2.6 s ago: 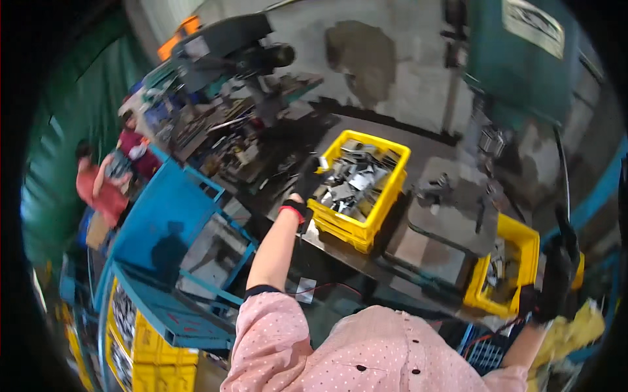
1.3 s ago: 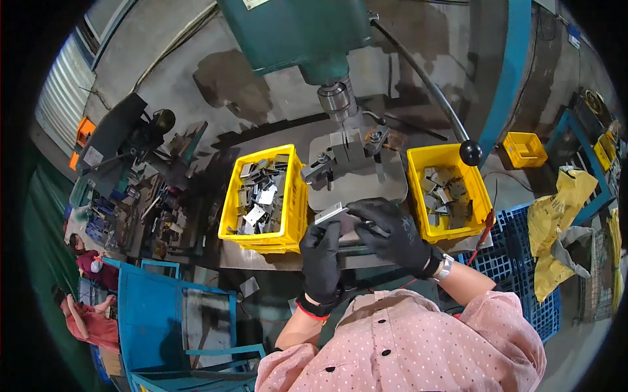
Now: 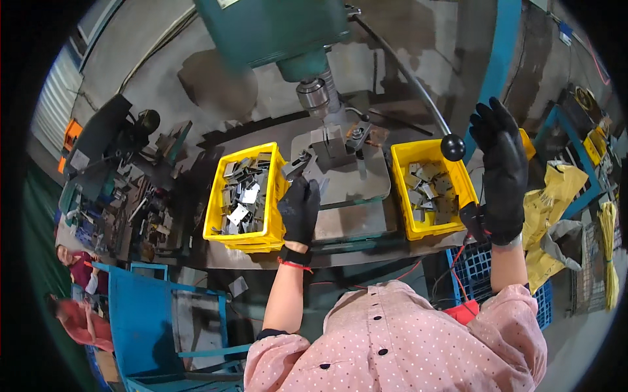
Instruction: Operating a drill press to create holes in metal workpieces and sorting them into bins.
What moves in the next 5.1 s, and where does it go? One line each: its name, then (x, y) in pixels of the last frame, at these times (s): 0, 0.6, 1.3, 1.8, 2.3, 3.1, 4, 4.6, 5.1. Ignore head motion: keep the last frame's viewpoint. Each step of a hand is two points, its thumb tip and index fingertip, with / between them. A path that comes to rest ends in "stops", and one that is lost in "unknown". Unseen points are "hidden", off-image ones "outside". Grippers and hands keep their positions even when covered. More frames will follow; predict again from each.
small folded metal workpiece: (322, 187) (297, 219) (288, 224) (305, 200) (306, 198) (302, 176) (325, 152) stops
red air blow gun: hidden hidden hidden (377, 213) (393, 181) (471, 217) (457, 227) stops
left hand: (314, 186)/(312, 186) (297, 227)/(295, 229) (293, 246)/(283, 234) (300, 210)/(301, 211) (301, 207)/(300, 205) (300, 185)/(298, 187) (329, 168)/(324, 169) (323, 167)/(318, 168) (329, 168)/(325, 170)
right hand: (505, 142)/(497, 106) (437, 183)/(440, 166) (440, 203)/(441, 190) (372, 233)/(376, 212) (385, 198)/(390, 187) (477, 196)/(491, 180) (439, 128)/(422, 94) (453, 125)/(420, 118) (457, 132)/(423, 128)

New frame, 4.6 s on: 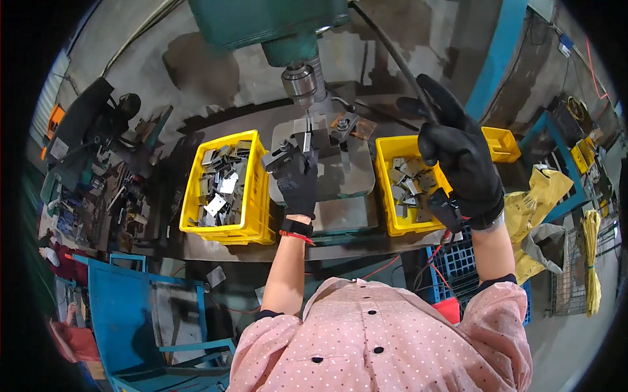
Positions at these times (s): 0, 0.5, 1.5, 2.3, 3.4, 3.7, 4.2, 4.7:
left hand: (306, 158)/(300, 159) (312, 159)/(308, 161) (317, 151)/(311, 154) (312, 148)/(308, 152) (310, 150)/(302, 147) (319, 150)/(311, 151) (317, 150)/(312, 155) (313, 149)/(308, 152)
right hand: (455, 128)/(418, 116) (460, 136)/(422, 127) (427, 136)/(417, 130) (420, 139)/(425, 142) (416, 138)/(421, 135) (416, 142)/(425, 141) (419, 137)/(426, 136) (419, 138)/(421, 133)

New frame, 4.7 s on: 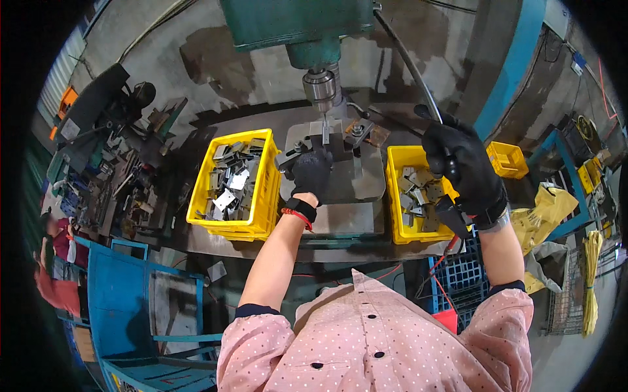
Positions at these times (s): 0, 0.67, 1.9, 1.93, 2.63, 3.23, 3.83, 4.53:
drill press feed lever with black knob: (415, 74) (418, 79) (406, 75) (407, 74) (400, 76) (398, 75) (396, 75) (404, 82)
right hand: (432, 148)/(434, 144) (433, 148)/(418, 132) (416, 140)/(406, 133) (415, 140)/(406, 133) (406, 138)/(404, 142) (403, 141)/(400, 140) (401, 140)/(398, 141) (412, 148)/(416, 128)

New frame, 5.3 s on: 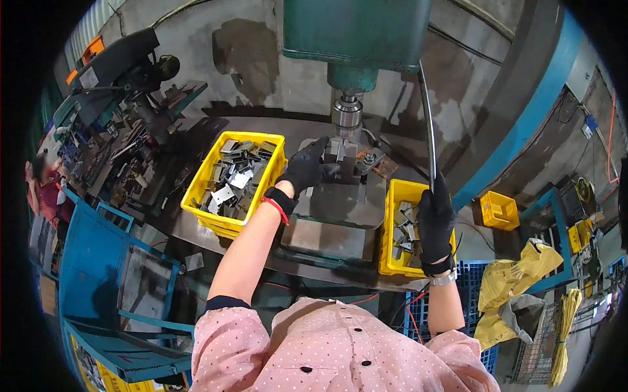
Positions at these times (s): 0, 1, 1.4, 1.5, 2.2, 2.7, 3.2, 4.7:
drill press feed lever with black knob: (430, 127) (444, 125) (443, 124) (442, 124) (439, 126) (431, 131) stops
left hand: (336, 169)/(326, 138) (336, 161)/(330, 137) (332, 142)/(336, 148) (332, 144)/(336, 150) (338, 144)/(348, 148) (331, 145)/(339, 150) (331, 138)/(336, 150) (331, 149)/(340, 149)
right hand: (428, 195)/(438, 171) (457, 190)/(462, 167) (452, 197)/(459, 167) (449, 199)/(457, 166) (447, 199)/(453, 164) (431, 195)/(439, 172) (425, 193)/(431, 173) (425, 193)/(432, 171)

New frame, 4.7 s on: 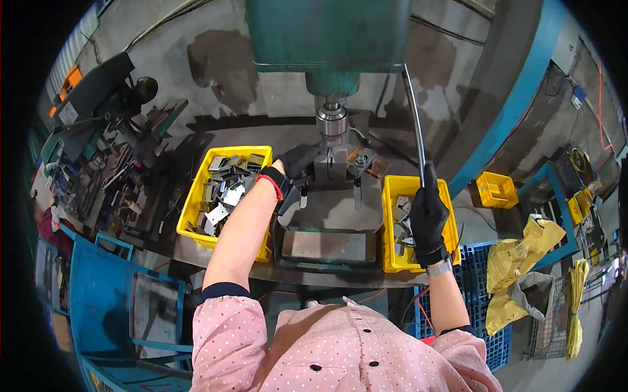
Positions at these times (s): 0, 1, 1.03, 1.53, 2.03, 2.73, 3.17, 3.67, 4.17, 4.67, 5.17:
small folded metal workpiece: (330, 155) (326, 149) (324, 149) (325, 145) (312, 151) (287, 163) (329, 183) (328, 167) (326, 163) (326, 168) (326, 158)
drill press feed lever with black knob: (417, 125) (426, 118) (426, 117) (431, 118) (430, 112) (434, 119) stops
left hand: (321, 155)/(330, 153) (322, 155)/(327, 154) (321, 155)/(326, 153) (325, 154)/(331, 150) (317, 158)/(324, 148) (277, 162)/(280, 149) (329, 207)/(329, 180) (329, 199)/(331, 176) (327, 197)/(329, 172) (325, 188)/(318, 176) (325, 177)/(320, 172)
right hand: (422, 191)/(428, 169) (442, 192)/(442, 167) (442, 192)/(442, 167) (448, 190)/(451, 161) (446, 187)/(452, 160) (445, 188)/(453, 159) (441, 190)/(446, 163) (439, 189)/(450, 159) (435, 191)/(448, 160) stops

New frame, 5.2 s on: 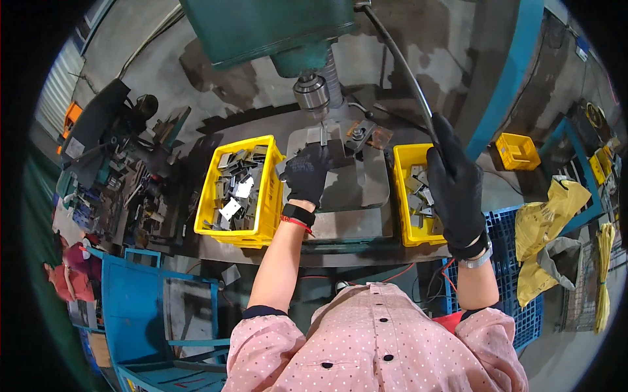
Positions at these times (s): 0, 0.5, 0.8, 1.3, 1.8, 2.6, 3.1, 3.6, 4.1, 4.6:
drill press feed lever with black knob: (410, 76) (399, 74) (397, 72) (396, 76) (396, 74) (396, 73) (398, 73) (411, 73) (408, 66) (414, 66)
left hand: (326, 156)/(320, 152) (329, 156)/(320, 151) (328, 150)/(301, 125) (323, 150)/(307, 126) (324, 150)/(309, 128) (321, 147)/(312, 127) (320, 147)/(310, 126) (320, 146)/(312, 128) (309, 130)/(313, 139) (325, 129)/(336, 132)
right hand: (435, 154)/(437, 120) (421, 162)/(426, 131) (421, 157)/(425, 130) (417, 156)/(420, 132) (417, 157)/(419, 132) (418, 159)/(422, 131) (420, 160)/(424, 131) (441, 150)/(447, 115) (448, 146)/(442, 121) (452, 150)/(448, 120)

